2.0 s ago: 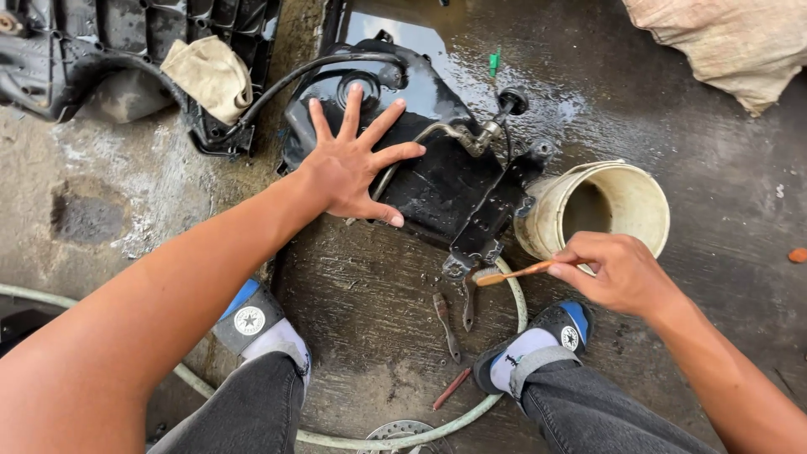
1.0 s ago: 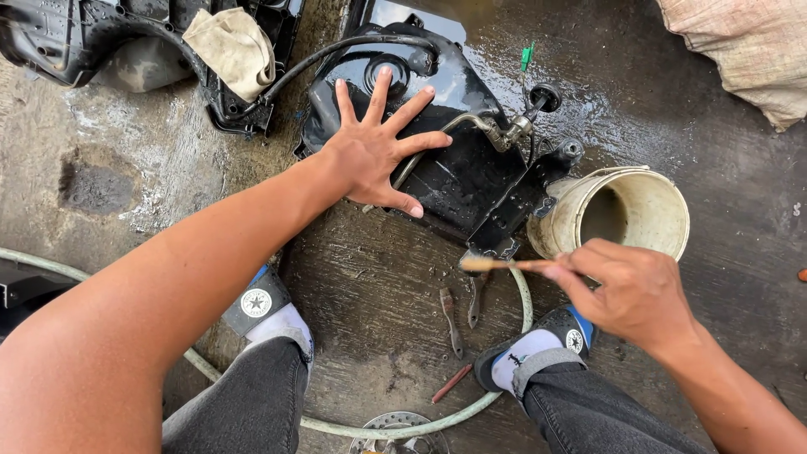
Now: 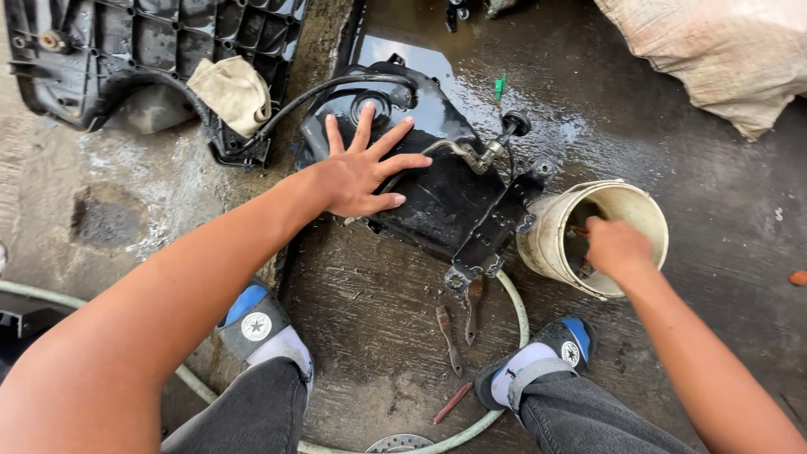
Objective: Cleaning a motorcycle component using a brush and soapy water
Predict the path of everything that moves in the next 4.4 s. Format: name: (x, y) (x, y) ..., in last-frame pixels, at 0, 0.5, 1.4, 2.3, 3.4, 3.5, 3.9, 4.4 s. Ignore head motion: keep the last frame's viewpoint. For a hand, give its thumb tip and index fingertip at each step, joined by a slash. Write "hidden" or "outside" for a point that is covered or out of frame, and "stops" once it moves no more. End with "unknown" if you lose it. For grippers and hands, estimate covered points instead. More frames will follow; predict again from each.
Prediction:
orange toothbrush: (577, 231) (541, 226) (448, 228) (537, 204) (535, 243) (517, 256) (546, 221) (560, 215)
right hand: (593, 248)/(591, 234) (587, 241)/(570, 229) (483, 240)/(477, 245) (570, 226)/(572, 225) (563, 236)/(566, 234) (540, 244)/(542, 247) (573, 218)/(578, 218) (591, 211)/(594, 216)

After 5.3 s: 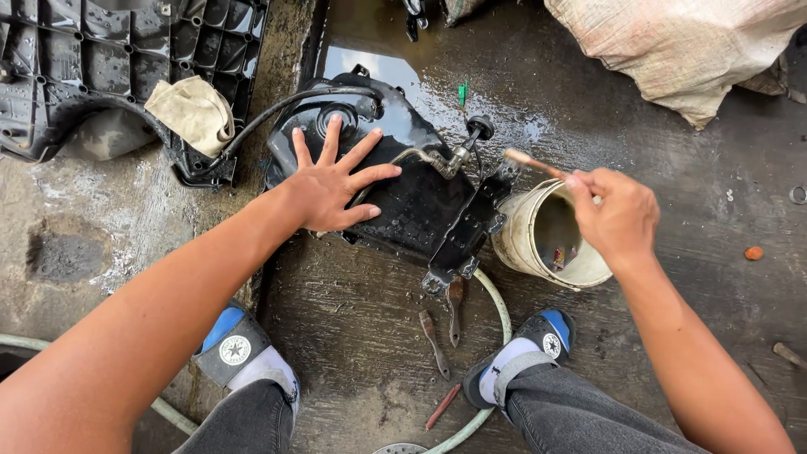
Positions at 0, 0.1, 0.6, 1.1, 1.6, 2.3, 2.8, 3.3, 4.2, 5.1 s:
orange toothbrush: (546, 169) (551, 161) (563, 158) (497, 223) (508, 240) (486, 264) (513, 288) (482, 332) stops
dark-handled paintbrush: (434, 343) (434, 343) (434, 343) (434, 343) (434, 343) (434, 343) (434, 343) (439, 350) (574, 223) (488, 208)
black motorcycle fuel tank: (388, 177) (389, 176) (388, 176) (391, 176) (390, 176) (390, 176) (393, 173) (392, 165) (402, 153) (381, 152)
left hand: (375, 207)/(392, 168) (373, 207)/(391, 168) (374, 206)/(391, 167) (374, 206)/(392, 167) (374, 208)/(392, 168) (364, 250)/(397, 170) (374, 246)/(399, 164) (381, 229)/(402, 146) (401, 211)/(414, 125) (408, 202)/(428, 121)
right hand: (574, 178)/(578, 183) (580, 175)/(586, 172) (595, 170)/(604, 168) (517, 225)/(523, 227) (529, 233)/(537, 233) (505, 254)/(509, 252) (544, 276)/(546, 281) (457, 329)/(429, 338) (559, 223)/(563, 218) (495, 235)/(482, 225)

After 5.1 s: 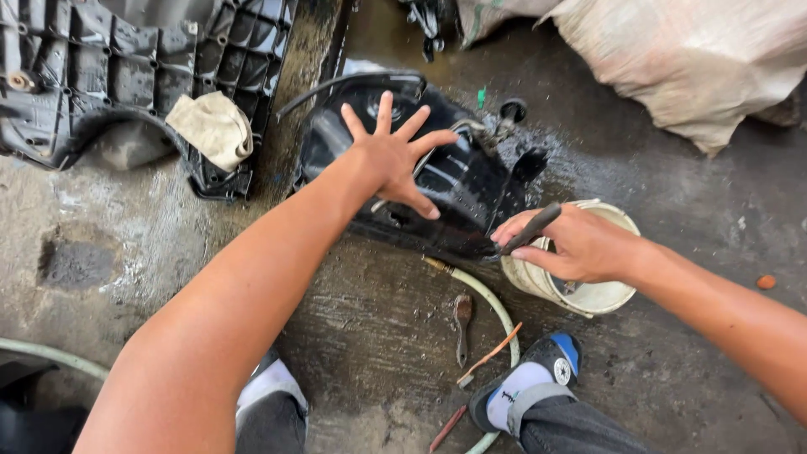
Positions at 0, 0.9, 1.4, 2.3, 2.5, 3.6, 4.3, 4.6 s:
dark-handled paintbrush: (526, 232) (542, 236) (559, 215) (571, 228) (532, 277) (603, 225) (549, 239) (576, 236)
black motorcycle fuel tank: (406, 169) (418, 169) (420, 168) (418, 168) (417, 169) (436, 161) stops
left hand: (433, 219)/(453, 139) (456, 217)/(471, 138) (457, 218)/(472, 137) (455, 220)/(471, 140) (455, 219)/(470, 140) (461, 208)/(472, 135) stops
right hand: (524, 256)/(510, 245) (525, 244)/(524, 231) (531, 236)/(523, 223) (536, 251)/(531, 237) (525, 256)/(514, 253) (578, 235)/(575, 226) (539, 250)/(536, 238) (568, 244)/(566, 243)

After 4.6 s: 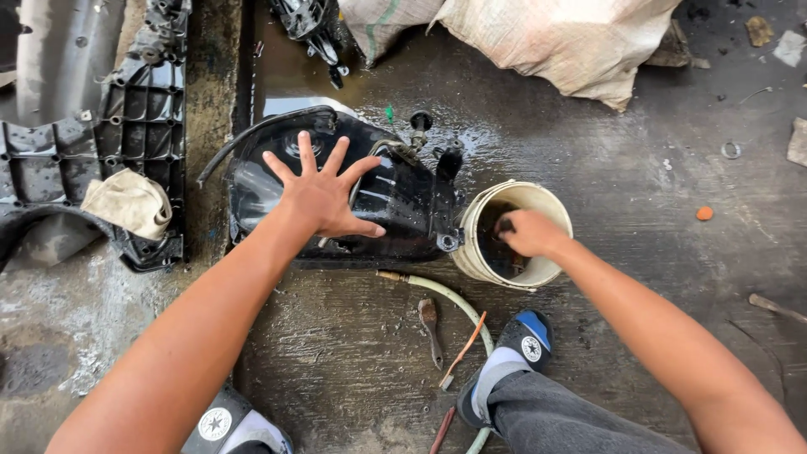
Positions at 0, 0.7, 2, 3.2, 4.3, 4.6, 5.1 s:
dark-handled paintbrush: (503, 227) (475, 233) (484, 207) (469, 197) (429, 199) (427, 220) (513, 176)
black motorcycle fuel tank: (343, 189) (334, 195) (333, 198) (335, 199) (329, 203) stops
left hand: (379, 233)/(373, 163) (379, 235)/(371, 163) (379, 241)/(371, 170) (377, 252)/(370, 181) stops
right hand: (503, 235)/(504, 235) (475, 238)/(466, 234) (482, 205)/(479, 204) (475, 196)/(467, 191) (420, 203)/(424, 209) (417, 223)/(426, 227) (513, 172)/(508, 174)

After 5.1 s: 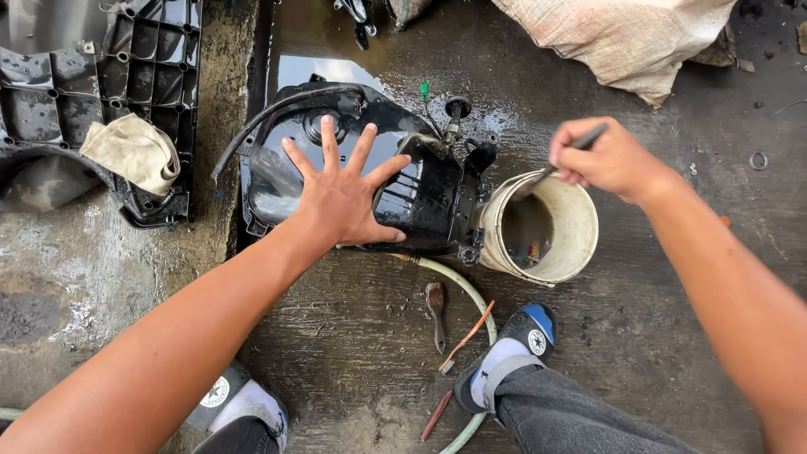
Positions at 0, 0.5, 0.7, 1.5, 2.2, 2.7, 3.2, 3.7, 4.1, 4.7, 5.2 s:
dark-handled paintbrush: (557, 163) (550, 206) (537, 173) (508, 184) (500, 235) (497, 225) (491, 225) (492, 199) (503, 177) (500, 179) (499, 189)
right hand: (558, 159)/(553, 160) (551, 200)/(552, 200) (539, 174)/(541, 165) (509, 188)/(514, 184) (501, 232)/(503, 237) (488, 231)/(495, 232) (492, 239)/(499, 238) (486, 206)/(487, 205) (498, 185)/(498, 184) (491, 190)/(493, 187) (501, 188)/(496, 180)

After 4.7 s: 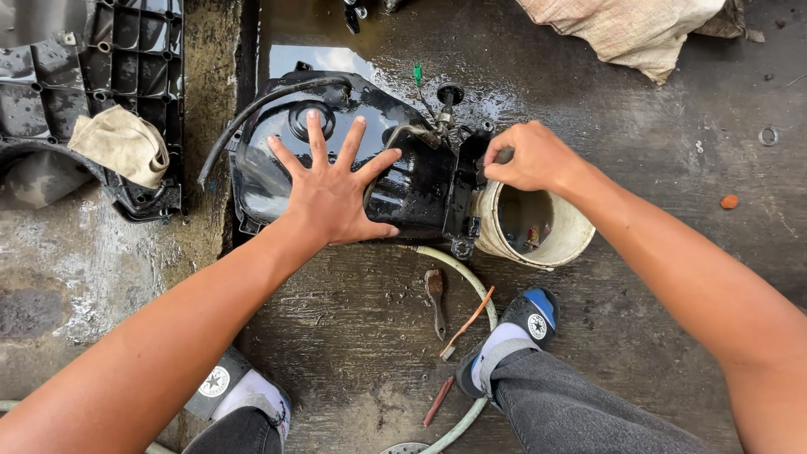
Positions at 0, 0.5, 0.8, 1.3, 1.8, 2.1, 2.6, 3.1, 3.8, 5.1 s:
dark-handled paintbrush: (494, 161) (493, 172) (486, 177) (537, 207) (480, 163) (446, 167) (467, 169) (474, 184) (479, 192) (473, 191)
black motorcycle fuel tank: (353, 161) (353, 161) (353, 161) (350, 161) (347, 158) (347, 160) (349, 158) (350, 157) (351, 157) (339, 172)
left hand: (391, 228)/(391, 151) (394, 226)/(390, 150) (392, 226)/(391, 148) (395, 225)/(388, 140) (393, 222)/(386, 138) (394, 223)/(386, 139) (394, 223)/(389, 140) (395, 221)/(388, 138) (394, 211)/(391, 134) (264, 259)/(253, 250)
right hand: (485, 173)/(488, 170) (496, 171)/(490, 163) (489, 175)/(482, 171) (531, 210)/(536, 205) (482, 173)/(475, 158) (447, 173)/(444, 166) (466, 174)/(462, 164) (477, 186)/(470, 182) (481, 199)/(473, 190) (467, 216)/(470, 208)

